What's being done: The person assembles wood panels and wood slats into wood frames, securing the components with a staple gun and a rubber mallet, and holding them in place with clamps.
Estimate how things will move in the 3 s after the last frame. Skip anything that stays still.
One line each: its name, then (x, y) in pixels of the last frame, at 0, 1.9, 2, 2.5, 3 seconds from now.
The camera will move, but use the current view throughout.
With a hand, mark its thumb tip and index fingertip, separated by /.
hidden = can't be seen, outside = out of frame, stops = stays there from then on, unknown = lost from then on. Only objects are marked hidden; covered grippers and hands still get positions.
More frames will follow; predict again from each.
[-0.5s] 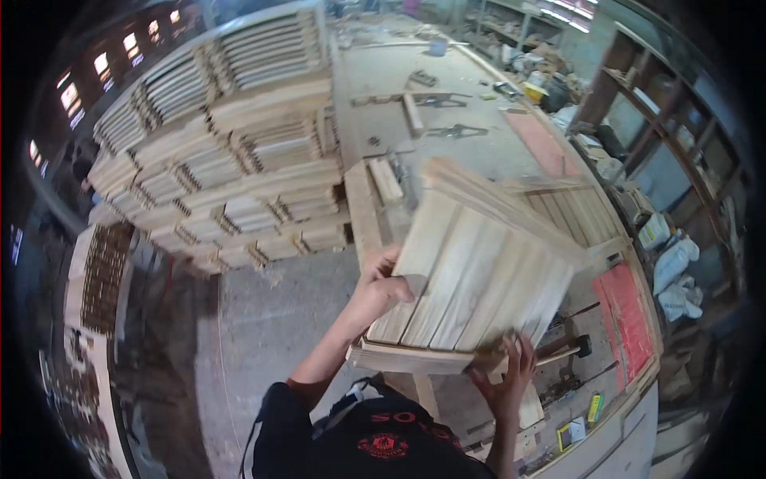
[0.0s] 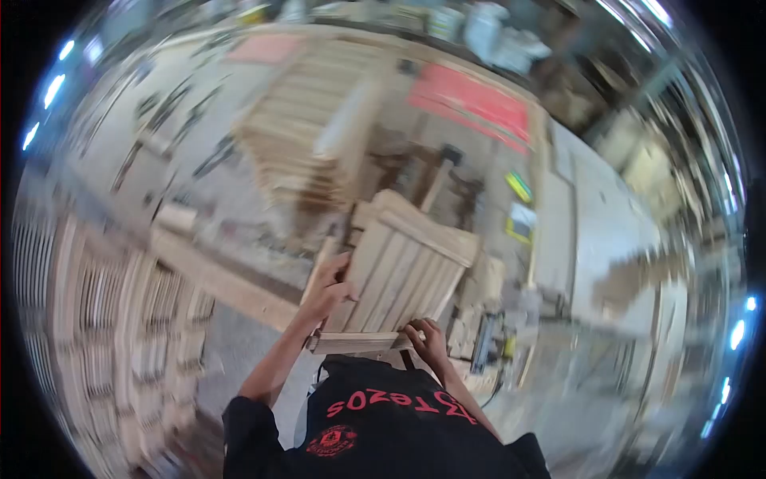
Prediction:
slatted wooden panel: (393, 278) (392, 287) (393, 285) (402, 284) (420, 247)
left hand: (353, 288)/(360, 268) (229, 226)/(234, 226) (219, 213)/(231, 213) (291, 253)/(280, 259) (402, 205)/(399, 207)
right hand: (408, 330)/(410, 328) (412, 328)/(421, 325) (411, 330)/(420, 325) (417, 325)/(424, 324) (457, 257)/(457, 261)

